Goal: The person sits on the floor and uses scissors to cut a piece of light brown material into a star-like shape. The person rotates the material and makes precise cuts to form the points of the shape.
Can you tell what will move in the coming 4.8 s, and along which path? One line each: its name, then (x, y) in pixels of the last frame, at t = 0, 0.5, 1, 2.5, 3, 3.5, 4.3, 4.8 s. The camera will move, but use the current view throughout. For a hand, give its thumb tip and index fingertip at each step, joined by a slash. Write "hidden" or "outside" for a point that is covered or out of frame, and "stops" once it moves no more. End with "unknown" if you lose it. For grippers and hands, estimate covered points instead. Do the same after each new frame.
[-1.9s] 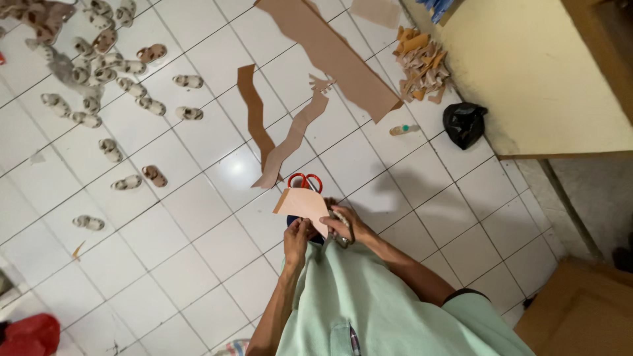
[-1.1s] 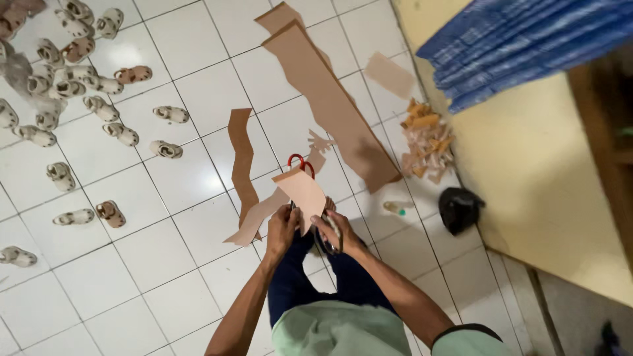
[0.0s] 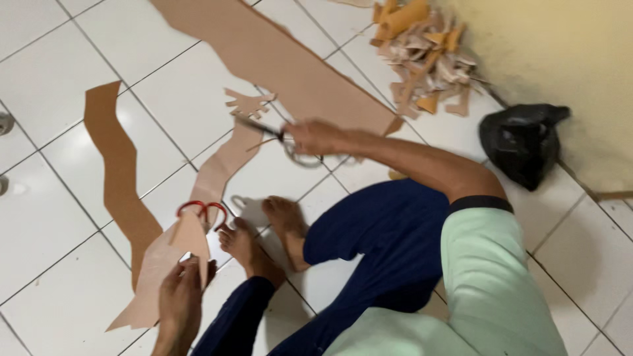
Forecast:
light brown leather piece: (190, 237) (155, 174) (251, 141) (163, 194) (174, 186) (142, 186) (148, 180) (156, 177)
red-handled scissors: (202, 222) (176, 168) (268, 142) (234, 183) (243, 213) (266, 231) (251, 232) (256, 229)
dark metal scissors: (280, 136) (474, 200) (477, 126) (444, 132) stops
left hand: (191, 260)/(206, 266) (155, 203)/(169, 213) (238, 165)/(245, 170) (181, 197)/(182, 189) (197, 209)/(201, 208) (173, 206)/(154, 193) (196, 209)/(172, 196) (203, 209)/(182, 198)
right hand: (288, 152)/(275, 134) (472, 208)/(489, 194) (487, 123)/(493, 116) (250, 174)/(220, 180) (263, 210)/(227, 220) (255, 241)/(254, 230) (243, 244)/(233, 228) (241, 241)/(236, 227)

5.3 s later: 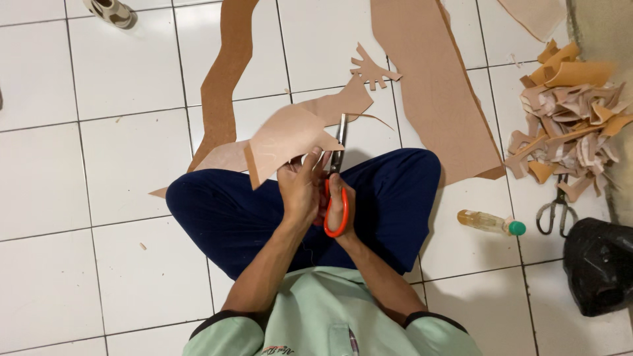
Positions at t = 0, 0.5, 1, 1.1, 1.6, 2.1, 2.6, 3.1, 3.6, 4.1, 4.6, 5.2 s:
light brown leather piece: (289, 138) (290, 89) (296, 92) (297, 93) (305, 108) (307, 125) (301, 136) (307, 152) (321, 159) (304, 141) (270, 84) (294, 91)
red-handled scissors: (335, 178) (332, 183) (334, 185) (334, 186) (337, 185) (340, 192) (343, 184) (343, 178) (348, 176) (371, 144) (330, 187) (329, 178)
left hand: (316, 151)/(311, 145) (301, 142)/(290, 110) (305, 146)/(296, 114) (306, 147)/(296, 115) (312, 155)/(302, 127) (291, 132)/(233, 84) (282, 138)/(273, 127) (289, 170)/(277, 169) (310, 182)/(298, 185) (273, 152)/(270, 142) (278, 119)/(271, 102) (299, 140)/(291, 114)
right hand: (337, 176)/(316, 180) (322, 188)/(315, 172) (324, 191)/(314, 176) (324, 191)/(316, 179) (324, 192)/(318, 187) (333, 197)/(317, 192) (338, 193)/(319, 192) (339, 183)/(327, 190) (341, 178)/(330, 188) (344, 153)/(351, 139) (322, 190)/(318, 184) (315, 183)/(315, 166)

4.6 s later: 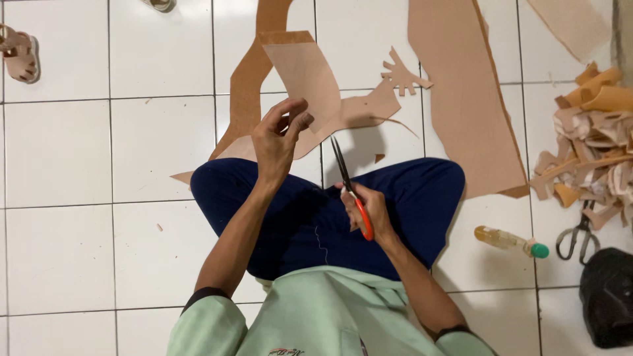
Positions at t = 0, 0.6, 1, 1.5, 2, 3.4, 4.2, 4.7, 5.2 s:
light brown leather piece: (305, 81) (330, 91) (331, 91) (348, 115) (326, 125) (351, 149) (311, 85) (329, 105) (330, 110)
red-handled scissors: (350, 190) (352, 181) (354, 181) (358, 183) (359, 180) (369, 176) (367, 183) (357, 188) (357, 191)
left hand: (309, 117)/(303, 100) (328, 141)/(323, 114) (329, 140)/(319, 108) (336, 153)/(337, 132) (338, 158)/(329, 145) (329, 169)/(319, 170) (306, 114)/(308, 107) (315, 137)/(316, 120) (316, 142)/(318, 123)
right hand: (342, 192)/(338, 186) (339, 184)/(338, 167) (340, 182)/(342, 183) (348, 185)/(344, 190) (353, 185)/(344, 193) (363, 177)/(354, 196) (356, 184)/(354, 172) (345, 191)/(339, 177) (344, 195)/(346, 193)

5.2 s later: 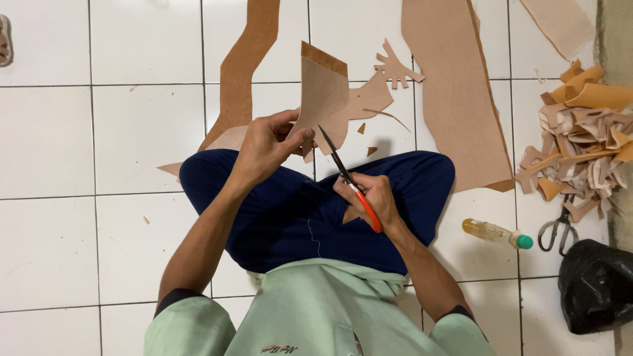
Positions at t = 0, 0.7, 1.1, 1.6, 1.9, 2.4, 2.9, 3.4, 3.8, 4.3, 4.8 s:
light brown leather piece: (323, 99) (340, 124) (323, 125) (315, 137) (319, 145) (330, 143) (322, 145) (335, 114) (321, 96) (325, 101) (326, 107)
red-handled scissors: (349, 182) (351, 182) (349, 179) (357, 180) (355, 176) (354, 176) (384, 148) (378, 144) (343, 180) stops
left hand: (309, 131)/(311, 113) (324, 149)/(319, 148) (323, 151)/(319, 150) (320, 145)/(317, 138) (318, 145)/(319, 134) (325, 148)/(331, 151) (328, 152)/(322, 150) (329, 145)/(324, 127) (306, 124)/(299, 102) (313, 133)/(307, 110) (317, 134)/(289, 88)
right hand: (336, 185)/(338, 185) (343, 186)/(334, 192) (346, 184)/(348, 205) (350, 188)/(349, 202) (352, 181)/(347, 198) (344, 172)/(335, 174) (380, 144)/(364, 142) (351, 141)/(362, 131) (334, 180)/(329, 169) (329, 177)/(324, 165) (328, 178)/(333, 179)

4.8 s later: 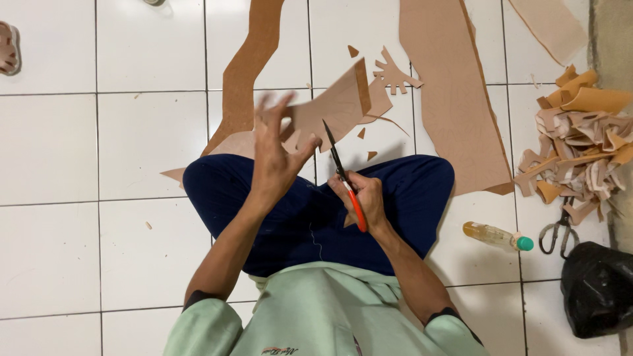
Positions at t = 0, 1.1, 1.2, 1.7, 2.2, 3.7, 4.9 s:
light brown leather piece: (328, 111) (339, 130) (337, 129) (328, 138) (332, 145) (323, 158) (308, 97)
left hand: (319, 137)/(292, 93) (323, 140)/(322, 129) (324, 139)/(322, 132) (322, 140)/(316, 129) (323, 148)/(324, 134) (318, 164)/(319, 167) (309, 118)/(299, 96)
right hand: (330, 181)/(334, 182) (344, 185)/(337, 194) (342, 184)/(342, 200) (347, 184)/(342, 194) (358, 172)/(346, 194) (338, 188)/(332, 189) (338, 177)/(340, 162)

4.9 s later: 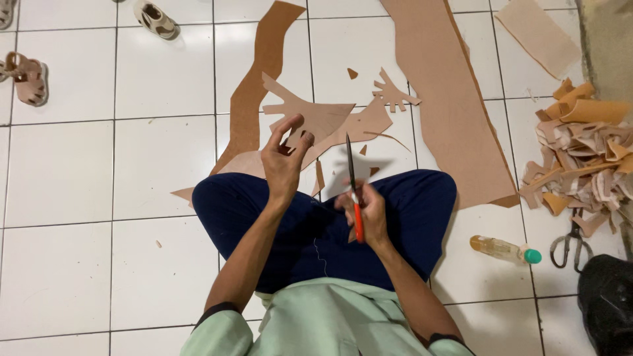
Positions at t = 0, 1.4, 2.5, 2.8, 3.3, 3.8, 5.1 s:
light brown leather piece: (310, 119) (322, 138) (332, 161) (339, 160) (342, 165) (351, 164) (306, 119)
left hand: (311, 138)/(301, 118) (311, 142)/(276, 104) (311, 162)/(282, 136) (331, 157)/(328, 141) (328, 162)/(323, 162) (335, 161)/(328, 164) (317, 146)/(307, 124)
right hand: (340, 193)/(342, 179) (338, 197)/(332, 195) (349, 199)/(343, 207) (350, 198)/(342, 205) (354, 188)/(341, 199) (356, 183)/(349, 203) (334, 195)/(332, 185)

